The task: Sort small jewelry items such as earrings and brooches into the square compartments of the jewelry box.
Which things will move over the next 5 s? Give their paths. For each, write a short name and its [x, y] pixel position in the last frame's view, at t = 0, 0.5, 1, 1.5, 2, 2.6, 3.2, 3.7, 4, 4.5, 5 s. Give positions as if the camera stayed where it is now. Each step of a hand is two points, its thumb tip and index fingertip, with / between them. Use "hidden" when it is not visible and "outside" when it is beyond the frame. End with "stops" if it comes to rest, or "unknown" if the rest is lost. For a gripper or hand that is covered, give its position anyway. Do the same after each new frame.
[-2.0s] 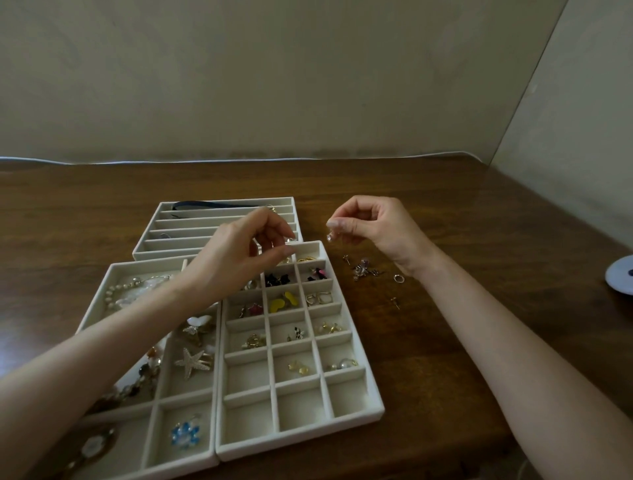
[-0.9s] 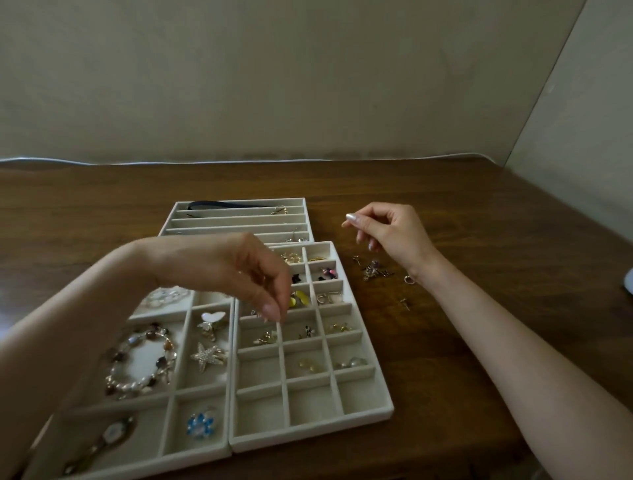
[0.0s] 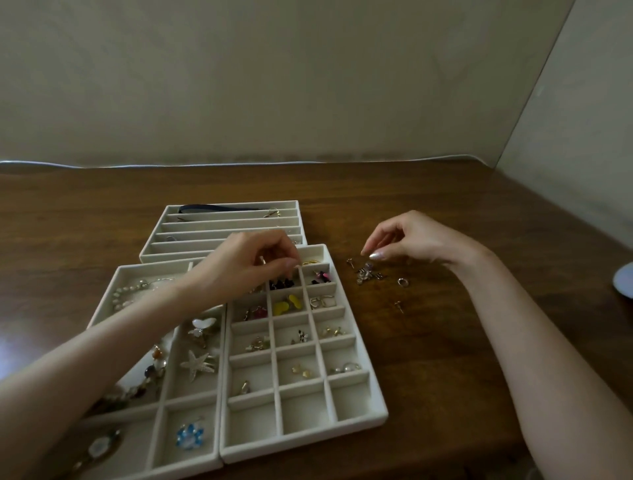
gold pearl drop earring: [361, 278] [361, 278] [359, 276] [331, 248] [292, 284] [259, 376] stops
small gold stud earring: [399, 306] [399, 306] [399, 306] [399, 306] [399, 306] [399, 306] [390, 303] [369, 309] [366, 316] [366, 344] [341, 391]
left hand: [294, 263]/[301, 262] [295, 272]/[301, 271] [295, 274]/[301, 271] [303, 271]/[302, 251] [291, 285]/[294, 275] [304, 296]/[309, 293] [276, 289]/[282, 280] [291, 304]/[295, 297] [290, 304]/[294, 297] [290, 311]/[296, 307] [307, 298]/[309, 290]
right hand: [370, 257]/[363, 253] [376, 253]/[367, 254] [354, 275]/[350, 267] [330, 240]/[331, 240] [316, 233]/[309, 239] [342, 222]/[336, 229] [389, 303]/[395, 291] [367, 307]/[369, 301] [363, 327]/[364, 306] [362, 361]/[364, 342] [380, 302]/[372, 296]

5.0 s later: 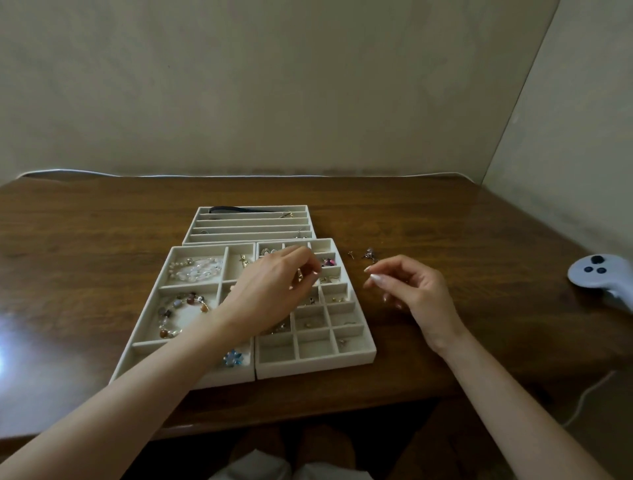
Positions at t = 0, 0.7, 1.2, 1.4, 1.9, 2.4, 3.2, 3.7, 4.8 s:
small gold stud earring: [351, 255] [355, 254] [347, 264] [355, 307] hidden hidden hidden hidden hidden
dark jeweled dangling earring: [370, 254] [370, 254] [367, 259] [366, 260] [369, 266] [373, 255] [338, 269] [335, 289] [334, 289]
left hand: [318, 272]/[319, 268] [360, 251]/[349, 243] [350, 262]/[343, 255] [357, 307]/[355, 299] [353, 283]/[354, 280] [351, 261]/[349, 252] [333, 263]/[335, 256] [342, 287]/[343, 282] [339, 278]/[342, 279]
right hand: [373, 277]/[367, 271] [391, 247]/[385, 244] [369, 260]/[359, 248] [372, 260]/[362, 251] [369, 262]/[368, 259] [372, 248]/[370, 240] [377, 254]/[370, 247] [372, 272]/[369, 262] [369, 258]/[365, 255]

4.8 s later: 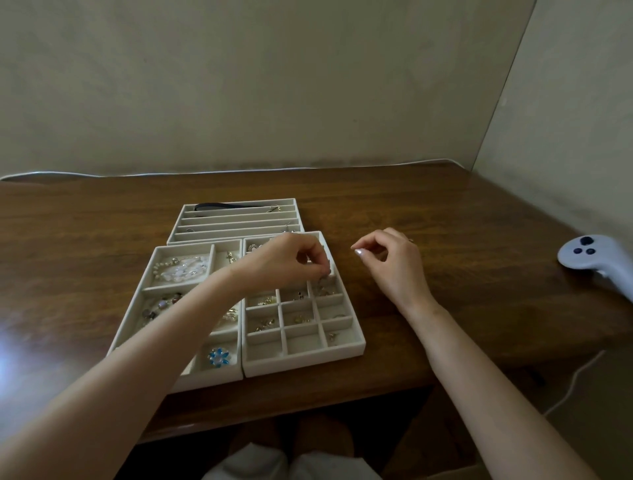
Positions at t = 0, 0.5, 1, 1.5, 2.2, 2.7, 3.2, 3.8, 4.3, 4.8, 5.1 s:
dark jeweled dangling earring: [323, 282] [303, 334] [301, 349] stops
dark jeweled dangling earring: hidden hidden [368, 265] [318, 303] [311, 341] stops
small silver hoop earring: hidden hidden hidden hidden [384, 262] [382, 262] [419, 241] [344, 276] [344, 278] [343, 268] [333, 254]
left hand: [328, 271]/[330, 271] [319, 325]/[321, 313] [308, 274]/[307, 274] [286, 250]/[288, 244] [284, 256]/[288, 252] [287, 259]/[291, 254] [284, 261]/[290, 255] [304, 274]/[295, 267] [303, 283]/[295, 269] [274, 254]/[277, 249] [294, 267]/[293, 262]
right hand: [358, 249]/[354, 246] [359, 263]/[360, 257] [369, 261]/[367, 254] [319, 303]/[314, 285] [401, 258]/[392, 241] [380, 261]/[384, 257] [423, 239]/[419, 230] [346, 278]/[338, 267] [345, 281]/[336, 267] [342, 270]/[342, 265] [334, 251]/[331, 250]

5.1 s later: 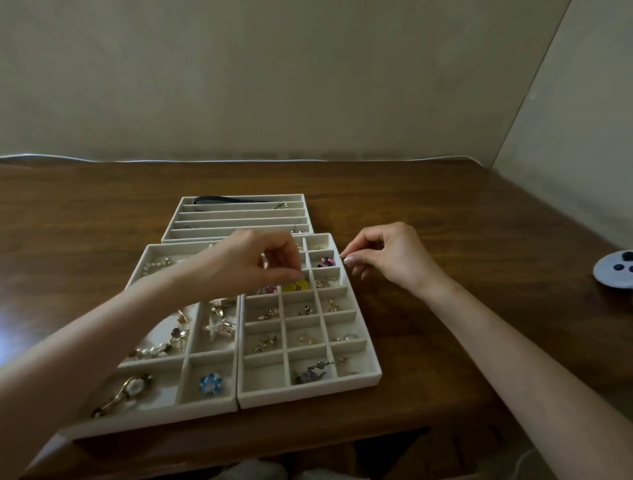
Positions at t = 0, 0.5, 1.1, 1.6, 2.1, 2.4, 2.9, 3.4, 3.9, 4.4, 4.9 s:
small silver hoop earring: [345, 259] [348, 259] [348, 255] [344, 261] [322, 279] [258, 388] stops
small silver hoop earring: [322, 283] [322, 283] [322, 283] [322, 283] [322, 283] [322, 283] [322, 283] [322, 283] [322, 283] [321, 286] [303, 288]
left hand: [303, 277]/[302, 270] [336, 320]/[356, 334] [299, 293]/[319, 318] [300, 275]/[296, 271] [287, 255]/[297, 261] [255, 230]/[264, 223] [247, 237]/[268, 230] [279, 258]/[273, 255] [272, 266]/[271, 260] [270, 247]/[272, 252] [269, 251]/[272, 251]
right hand: [346, 257]/[344, 256] [347, 258]/[341, 254] [348, 254]/[339, 248] [342, 264]/[335, 254] [321, 285]/[316, 267] [258, 369]/[243, 349] [318, 256]/[297, 252] [332, 253]/[315, 258] [357, 259]/[331, 272] [322, 293]/[316, 285] [297, 296]/[304, 283]

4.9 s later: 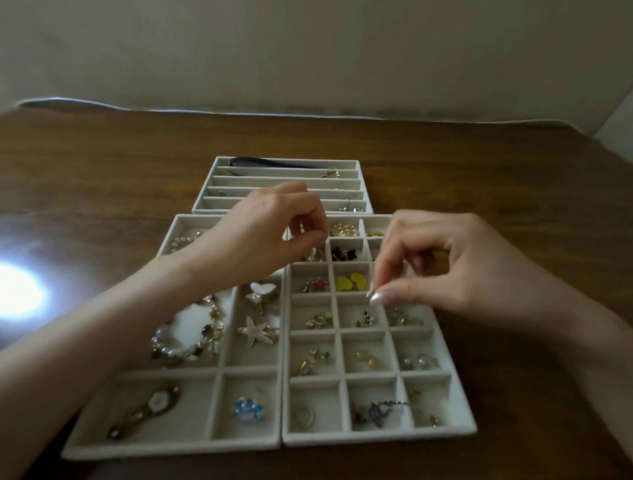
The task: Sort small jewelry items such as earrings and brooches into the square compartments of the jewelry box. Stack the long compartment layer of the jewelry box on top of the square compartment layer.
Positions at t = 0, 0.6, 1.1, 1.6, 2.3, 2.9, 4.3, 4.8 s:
small silver hoop earring: [370, 295] [323, 395] stops
black velvet choker: [274, 163] [274, 163] [274, 163] [274, 163] [270, 155] [268, 118] [259, 134] [259, 134]
left hand: [321, 235]/[325, 236] [320, 234]/[320, 230] [300, 203]/[304, 197] [203, 156]/[204, 157] [245, 152]/[235, 148] [235, 133]/[226, 125] [220, 151]/[208, 168] [218, 145]/[211, 145]
right hand: [367, 313]/[376, 293] [341, 270]/[331, 268] [386, 215]/[378, 212] [394, 209]/[385, 205] [302, 149]/[291, 145] [315, 137]/[313, 131] [351, 176]/[351, 170] [353, 156]/[353, 157]

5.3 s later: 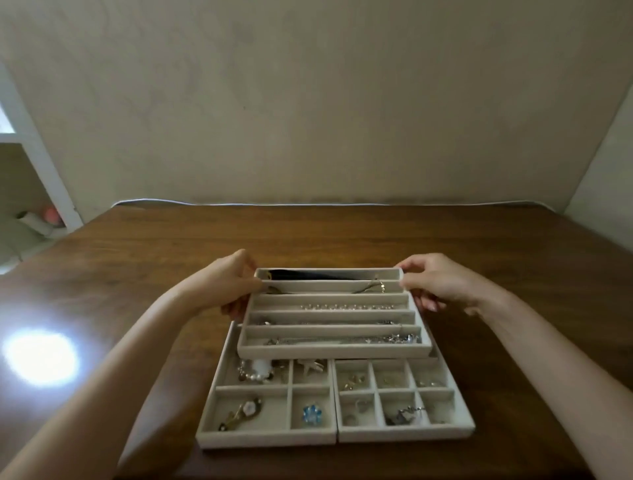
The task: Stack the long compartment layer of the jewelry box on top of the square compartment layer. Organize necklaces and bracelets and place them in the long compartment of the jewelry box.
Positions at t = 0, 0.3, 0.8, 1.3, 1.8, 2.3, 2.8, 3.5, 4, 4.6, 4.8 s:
black velvet choker: [316, 275] [316, 275] [313, 309] [317, 313] [319, 311] [319, 309] [318, 288] [321, 292] [321, 309] [313, 309] [308, 309]
white long-compartment jewelry tray: [333, 311] [329, 348] [327, 353] stops
left hand: [264, 281]/[261, 272] [249, 313]/[252, 302] [271, 313]/[265, 298] [263, 308]/[270, 313] [256, 305]/[271, 316] [273, 309]/[268, 311] [269, 271]/[260, 284] [273, 295]/[278, 293] [277, 312]/[273, 312] [265, 308]/[264, 299] [271, 296]/[271, 294]
right hand: [398, 283]/[390, 273] [402, 313]/[391, 297] [372, 307]/[364, 310] [378, 310]/[370, 317] [375, 304]/[372, 301] [379, 306]/[378, 302] [384, 290]/[384, 288] [375, 302]/[373, 300] [371, 309]/[365, 312] [382, 305]/[376, 306] [373, 331]/[384, 317]

